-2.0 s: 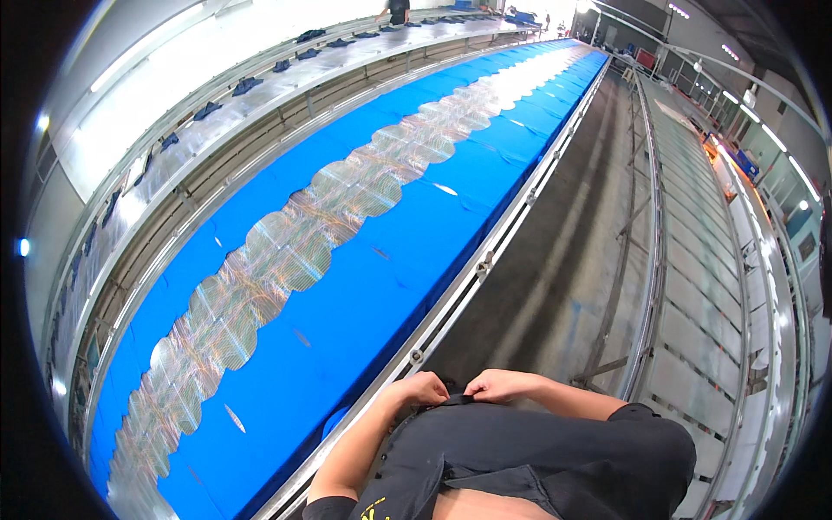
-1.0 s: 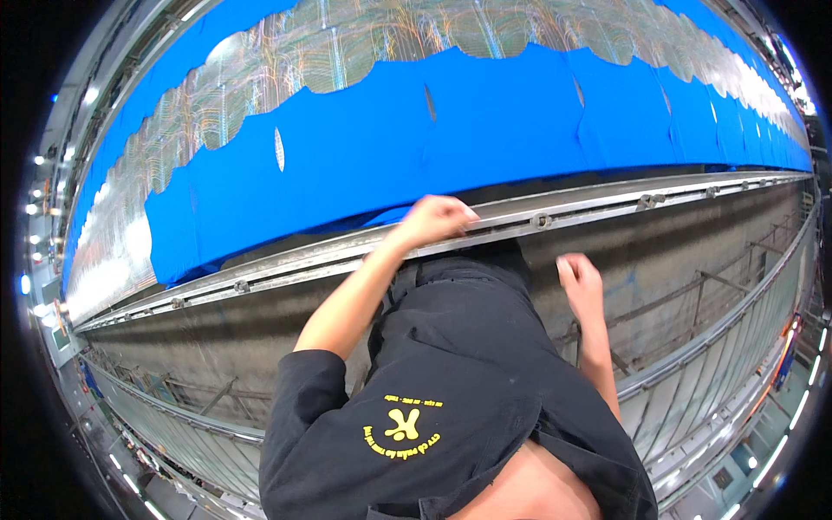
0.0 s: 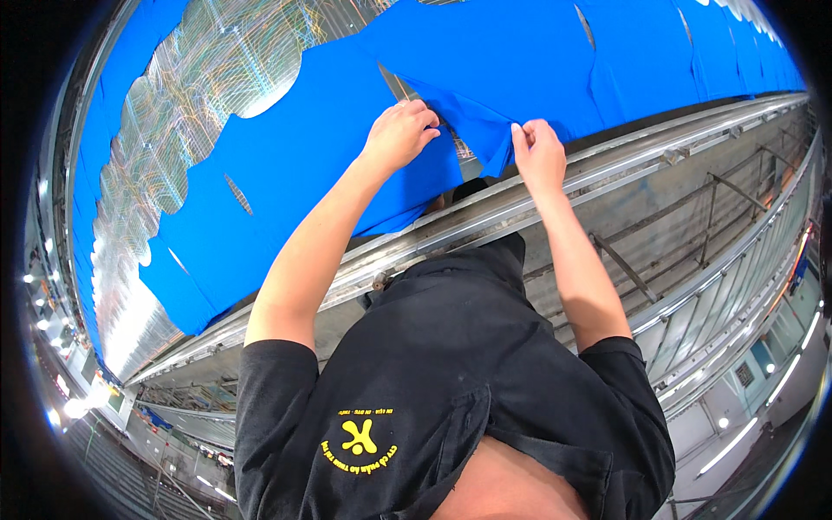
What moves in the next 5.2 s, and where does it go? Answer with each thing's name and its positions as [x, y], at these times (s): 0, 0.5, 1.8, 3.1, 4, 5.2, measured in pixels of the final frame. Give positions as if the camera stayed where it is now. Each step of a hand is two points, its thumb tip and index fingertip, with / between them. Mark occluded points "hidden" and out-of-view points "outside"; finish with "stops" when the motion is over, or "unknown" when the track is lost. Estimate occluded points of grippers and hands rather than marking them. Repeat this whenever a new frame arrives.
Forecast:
blue fabric shirt panel: [501, 71] [497, 81] [497, 81] [487, 84] [395, 151] [395, 151]
blue fabric shirt panel: [325, 143] [328, 139] [329, 139] [316, 162] stops
left hand: [436, 133]/[432, 125] [429, 124]/[421, 118] [424, 134]/[425, 124] [425, 167]/[424, 170] [257, 313]/[262, 303] [276, 216]/[273, 211]
right hand: [513, 130]/[523, 137] [452, 177]/[460, 180] [453, 179]/[457, 181] [478, 142]/[484, 109] [289, 258]/[298, 248] [307, 254]/[313, 254]

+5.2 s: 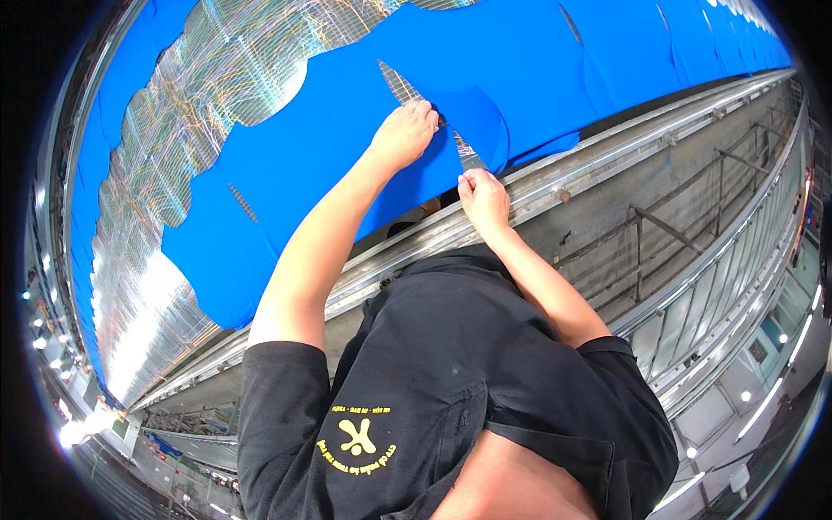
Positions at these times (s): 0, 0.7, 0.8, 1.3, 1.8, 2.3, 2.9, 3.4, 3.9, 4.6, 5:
blue fabric shirt panel: [491, 78] [491, 78] [491, 78] [491, 78] [491, 78] [493, 82] [498, 90] [477, 110] [316, 179] [308, 179] [308, 179]
blue fabric shirt panel: [325, 149] [323, 147] [320, 147] [320, 147] [323, 149] [322, 159] [326, 157] [326, 157] [326, 157] [219, 243] [219, 235]
left hand: [434, 127]/[428, 123] [421, 135]/[430, 132] [418, 142]/[429, 138] [428, 141]/[428, 131] [454, 180]/[436, 137] [438, 154]/[454, 155] [439, 180]/[416, 155] [342, 285]/[337, 272] [279, 329]/[281, 315] [277, 228]/[275, 218] [282, 227]/[279, 220]
right hand: [460, 179]/[468, 179] [450, 188]/[458, 181] [445, 190]/[453, 182] [455, 182]/[459, 182] [461, 176]/[464, 176] [471, 181]/[474, 174] [434, 138]/[431, 101] [352, 258]/[350, 249] [305, 256]/[313, 250] [309, 285]/[313, 283] [312, 261]/[315, 267]

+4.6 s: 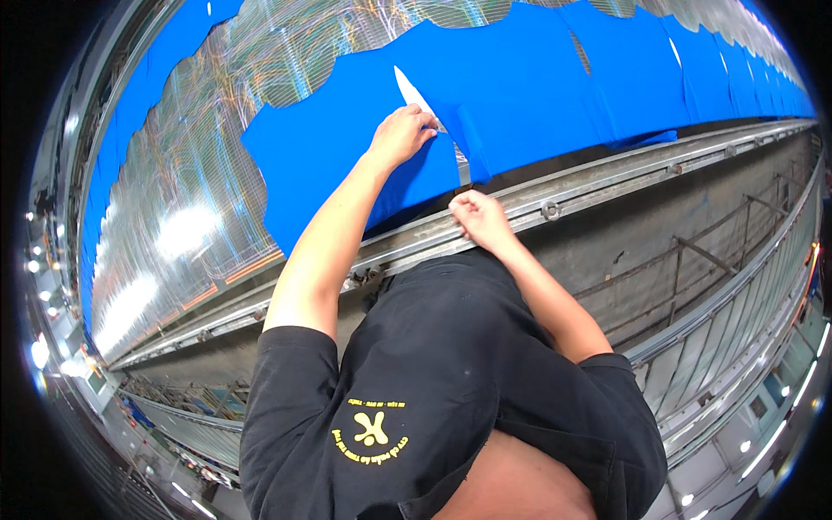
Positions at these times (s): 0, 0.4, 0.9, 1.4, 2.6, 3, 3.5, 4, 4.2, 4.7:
left hand: [434, 134]/[433, 125] [435, 138]/[431, 132] [429, 135]/[431, 132] [419, 150]/[428, 145] [457, 166]/[466, 171] [444, 170]/[441, 173] [426, 181]/[416, 181] [409, 323]/[412, 320] [448, 364]/[454, 364] [390, 362]/[395, 358]
right hand: [451, 207]/[452, 209] [452, 188]/[449, 197] [451, 196]/[457, 198] [448, 201]/[448, 199] [469, 184]/[473, 184] [489, 156]/[492, 125] [441, 181]/[423, 144] [444, 46]/[445, 14] [437, 104]/[436, 69] [290, 204]/[284, 170]

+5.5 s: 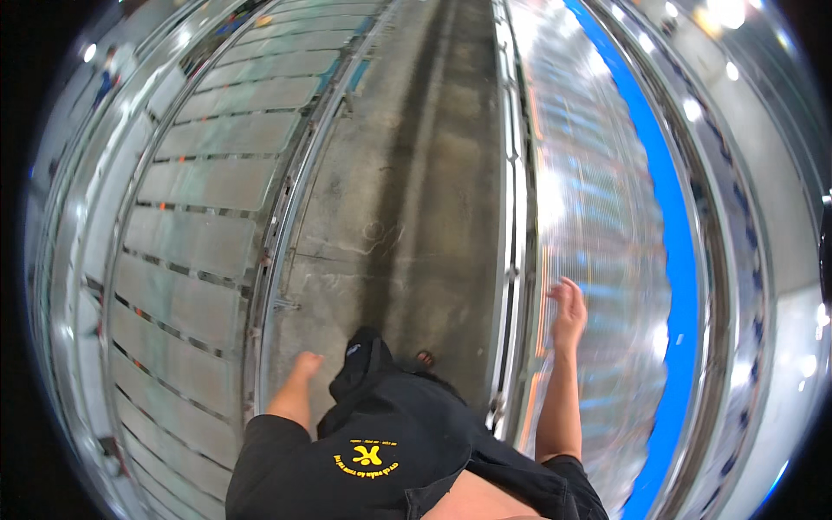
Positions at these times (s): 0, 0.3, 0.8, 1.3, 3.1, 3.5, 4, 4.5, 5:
left hand: [328, 356]/[321, 364] [326, 316]/[323, 318] [392, 92]/[392, 95] [402, 97]/[406, 107] outside outside outside outside outside
right hand: [567, 297]/[564, 289] [452, 172]/[450, 166] [509, 104]/[502, 107] [524, 31]/[522, 34] outside outside outside outside outside

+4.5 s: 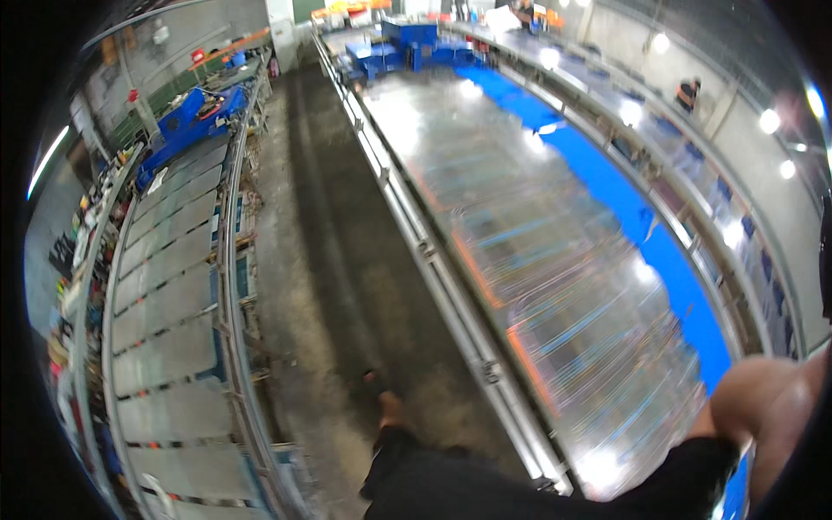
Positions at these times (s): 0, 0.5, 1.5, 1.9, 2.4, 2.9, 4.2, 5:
left hand: [379, 470]/[381, 479] [273, 253]/[275, 257] [277, 83]/[279, 85] [276, 101]/[277, 105] [280, 77]/[282, 79] [289, 61]/[290, 64] [282, 53]/[283, 55] [315, 39]/[313, 40]
right hand: [795, 313]/[800, 299] [413, 183]/[411, 186] [310, 101]/[313, 104] [296, 72]/[298, 74] [319, 92]/[322, 95] [313, 76]/[315, 77] [306, 40]/[306, 41] [307, 52]/[306, 54]

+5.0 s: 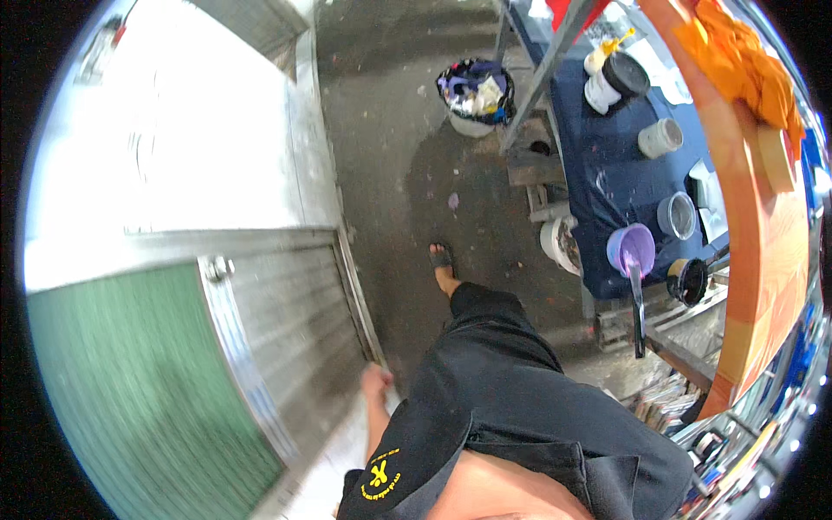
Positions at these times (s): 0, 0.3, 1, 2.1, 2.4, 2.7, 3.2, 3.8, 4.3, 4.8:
left hand: [378, 360]/[384, 369] [354, 299]/[359, 312] [293, 17]/[296, 22] outside outside outside outside [719, 0]/[717, 2] unknown
right hand: [546, 363]/[550, 365] [490, 223]/[492, 228] [406, 82]/[409, 89] outside outside outside/[655, 4] [658, 17]/[653, 19] [747, 30]/[745, 32] [755, 47]/[753, 46] unknown

